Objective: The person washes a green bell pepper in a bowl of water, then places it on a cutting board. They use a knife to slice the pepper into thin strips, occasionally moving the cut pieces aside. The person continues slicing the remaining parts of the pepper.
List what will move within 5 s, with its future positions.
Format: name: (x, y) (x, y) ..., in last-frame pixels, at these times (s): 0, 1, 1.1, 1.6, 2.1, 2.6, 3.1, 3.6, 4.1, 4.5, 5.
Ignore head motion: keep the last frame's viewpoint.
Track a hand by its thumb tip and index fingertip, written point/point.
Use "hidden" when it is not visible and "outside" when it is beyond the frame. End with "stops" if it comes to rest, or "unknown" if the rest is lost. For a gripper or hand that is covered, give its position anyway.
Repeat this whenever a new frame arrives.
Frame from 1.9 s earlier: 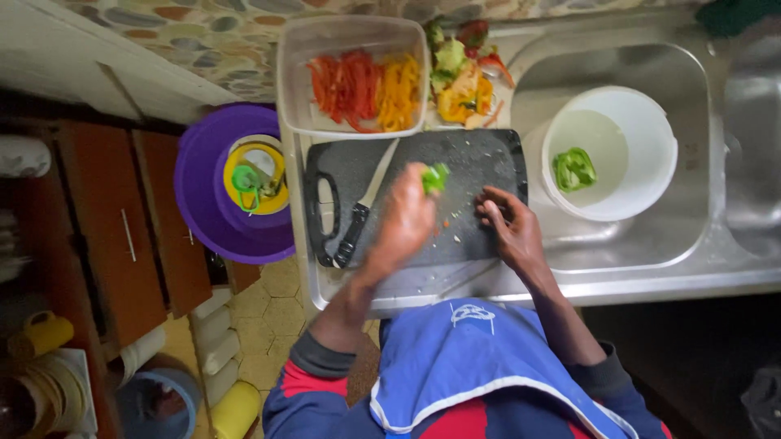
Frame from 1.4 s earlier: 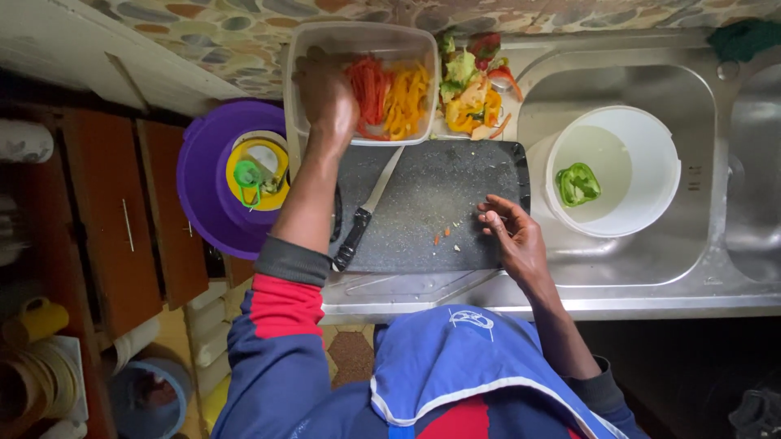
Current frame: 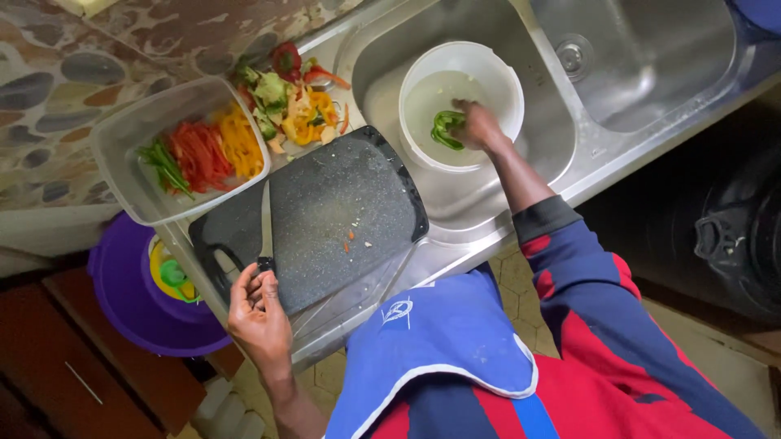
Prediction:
black-handled knife: (266, 248) (266, 248) (266, 248) (266, 248) (266, 248) (266, 248) (264, 247) (361, 237) (370, 256) (360, 208) (351, 205)
green bell pepper half: (449, 129) (441, 106) (439, 104) (443, 116) (443, 143) (455, 147) (439, 169) (415, 179) (420, 184) (397, 190) (392, 203)
left hand: (267, 277)/(254, 266) (261, 283)/(250, 274) (260, 282)/(249, 273) (258, 282)/(248, 271) (259, 276)/(251, 263) (262, 267)/(245, 256) (267, 275)/(255, 259) (371, 269)/(364, 249) (377, 285)/(372, 265) (398, 229)/(362, 208) (388, 227)/(366, 205)
right hand: (450, 133)/(454, 99) (452, 83)/(435, 90) (443, 90)/(448, 90) (448, 129)/(437, 88) (435, 170)/(434, 121) (484, 127)/(452, 115) (463, 149)/(428, 139) (449, 157)/(404, 155) (442, 159)/(406, 141) (424, 173)/(397, 141) (405, 186)/(384, 152)

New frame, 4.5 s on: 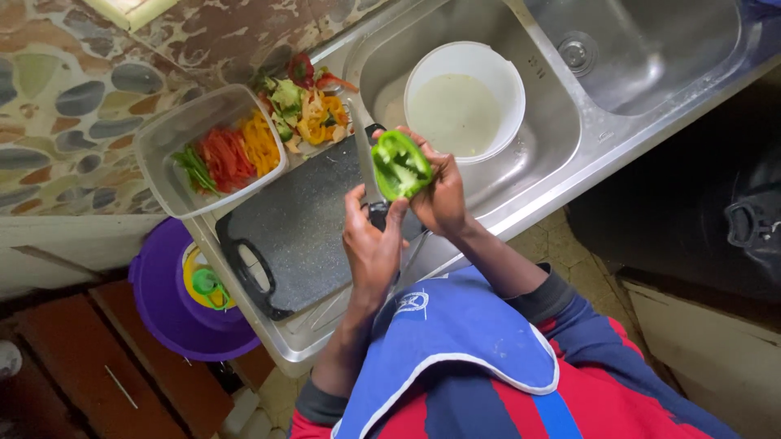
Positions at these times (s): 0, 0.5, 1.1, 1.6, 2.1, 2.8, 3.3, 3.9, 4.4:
black-handled knife: (372, 195) (363, 194) (365, 198) (370, 198) (370, 200) (339, 213) (359, 225) (362, 227) (364, 218)
green bell pepper half: (400, 166) (394, 173) (396, 175) (401, 176) (400, 179) (372, 201) (372, 203) (373, 199) (374, 197)
left hand: (403, 200)/(370, 188) (394, 199)/(374, 183) (392, 204)/(380, 190) (401, 210)/(383, 191) (402, 210)/(384, 195) (358, 220)/(341, 209) (365, 255)/(356, 224) (367, 265)/(361, 225) (373, 260)/(364, 217)
right hand: (426, 152)/(400, 126) (408, 163)/(388, 136) (418, 157)/(392, 139) (419, 172)/(401, 139) (433, 160)/(397, 142) (372, 224)/(372, 172) (378, 231)/(382, 175) (377, 225)/(377, 169) (382, 222)/(381, 169)

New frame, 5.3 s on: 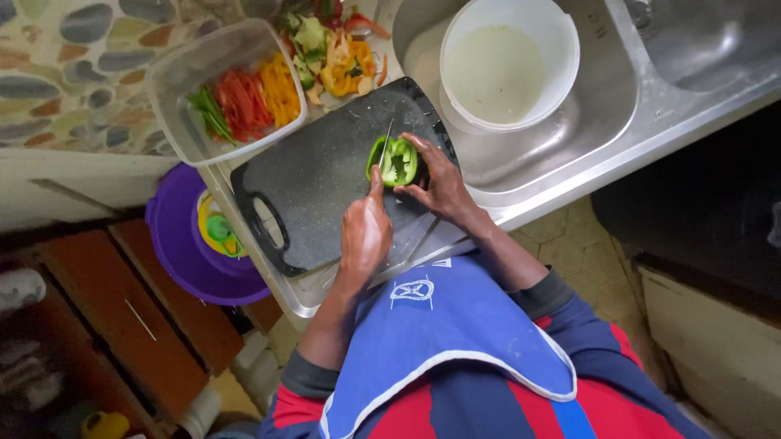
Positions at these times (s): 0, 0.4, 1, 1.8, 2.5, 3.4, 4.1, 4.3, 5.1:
black-handled knife: (379, 169) (376, 184) (365, 218) (368, 193) (368, 184) (372, 179) (378, 192) (379, 200) (378, 202)
green bell pepper half: (393, 161) (395, 162) (405, 152) (406, 153) (410, 129) (398, 152) (409, 142) stops
left hand: (374, 204)/(377, 169) (371, 221)/(375, 187) (368, 254)/(361, 220) (365, 218)/(367, 193) (379, 228)/(368, 188) (381, 205)/(368, 167) (387, 222)/(383, 189) (389, 238)/(372, 197) (383, 237)/(375, 196)
right hand: (392, 192)/(404, 136) (393, 189)/(406, 135) (402, 172)/(415, 124) (428, 125)/(388, 123) (454, 84)/(392, 101) (432, 106)/(374, 131) (448, 99)/(385, 117) (446, 96)/(384, 120) (445, 94)/(385, 121)

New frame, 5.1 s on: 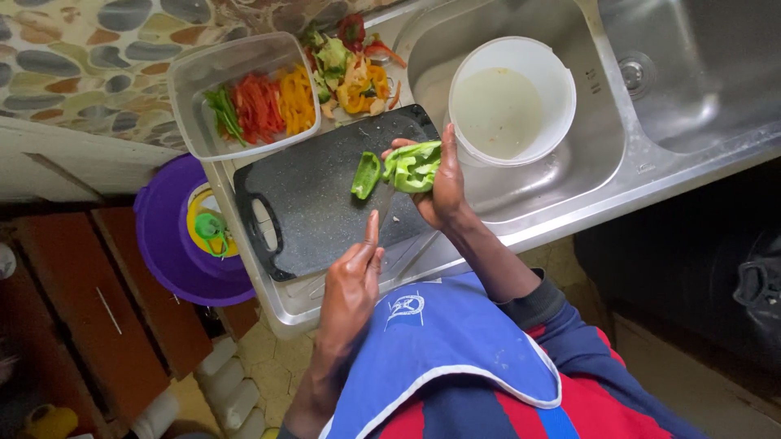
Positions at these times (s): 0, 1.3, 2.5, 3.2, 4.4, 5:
black-handled knife: (379, 217) (377, 213) (370, 210) (375, 226) (397, 224) (401, 222)
green bell pepper half: (414, 166) (408, 152) (399, 159) (398, 166) (403, 166) (403, 159)
left hand: (380, 252)/(377, 211) (382, 236)/(385, 208) (369, 237)/(371, 199) (371, 245)/(373, 209) (397, 240)/(398, 209) (400, 235)/(403, 204)
right hand: (453, 125)/(394, 143) (447, 121)/(389, 126) (433, 118)/(380, 131) (426, 128)/(384, 135) (424, 127)/(390, 136) (421, 127)/(393, 130)

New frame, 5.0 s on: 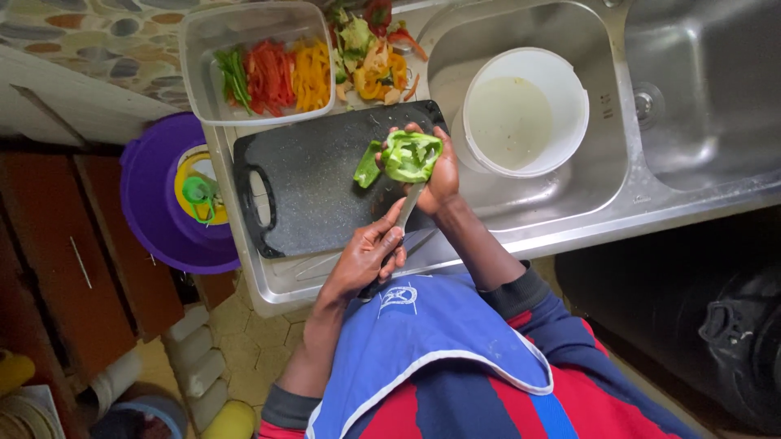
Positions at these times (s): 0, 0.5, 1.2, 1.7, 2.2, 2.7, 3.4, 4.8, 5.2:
black-handled knife: (402, 219) (397, 228) (371, 207) (359, 171) (354, 30) (372, 175) (350, 170) (325, 230) (294, 203)
green bell pepper half: (411, 156) (403, 169) (400, 165) (398, 178) (414, 169) (402, 155) (423, 167) (411, 146) (411, 146)
left hand: (400, 232)/(406, 202) (393, 236)/(403, 211) (384, 217)/(389, 228) (374, 183)/(370, 183) (362, 60)/(354, 29) (391, 182)/(376, 173) (372, 185)/(346, 163) (336, 244)/(321, 227) (314, 215)/(296, 206)
right hand: (434, 126)/(406, 125) (426, 136)/(406, 148) (424, 134)/(403, 144) (410, 161)/(404, 141) (424, 153)/(428, 138) (411, 151)/(423, 137) (428, 157)/(433, 146) (356, 166)/(358, 144) (382, 178)/(385, 159)

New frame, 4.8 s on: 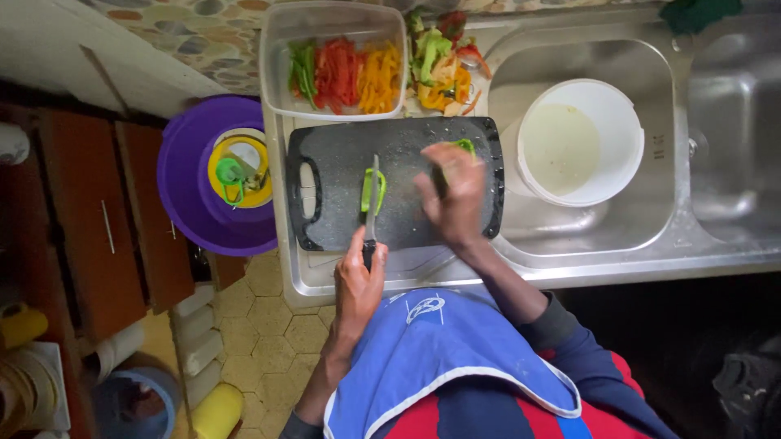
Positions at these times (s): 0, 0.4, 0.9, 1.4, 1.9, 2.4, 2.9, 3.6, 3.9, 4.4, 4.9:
black-handled knife: (370, 232) (341, 200) (362, 202) (380, 190) (390, 202) (400, 201) (400, 199) (404, 192) (401, 207) (389, 239) (400, 200)
narrow green pepper wedge: (373, 191) (373, 191) (386, 184) (397, 178) (405, 176) (413, 177) stops
left hand: (380, 247)/(366, 228) (360, 215)/(342, 204) (371, 214)/(357, 197) (384, 214)/(377, 185) (390, 236)/(390, 199) (399, 236)/(402, 201) (398, 232)/(401, 196) (402, 224)/(406, 188) (396, 246)/(401, 204) (383, 280)/(387, 241) (400, 239)/(401, 199)
right hand: (416, 174)/(422, 152) (434, 188)/(442, 170) (390, 203)/(389, 194) (401, 187)/(404, 168) (410, 188)/(408, 168) (417, 186)/(418, 165) (415, 199)/(419, 166) stops

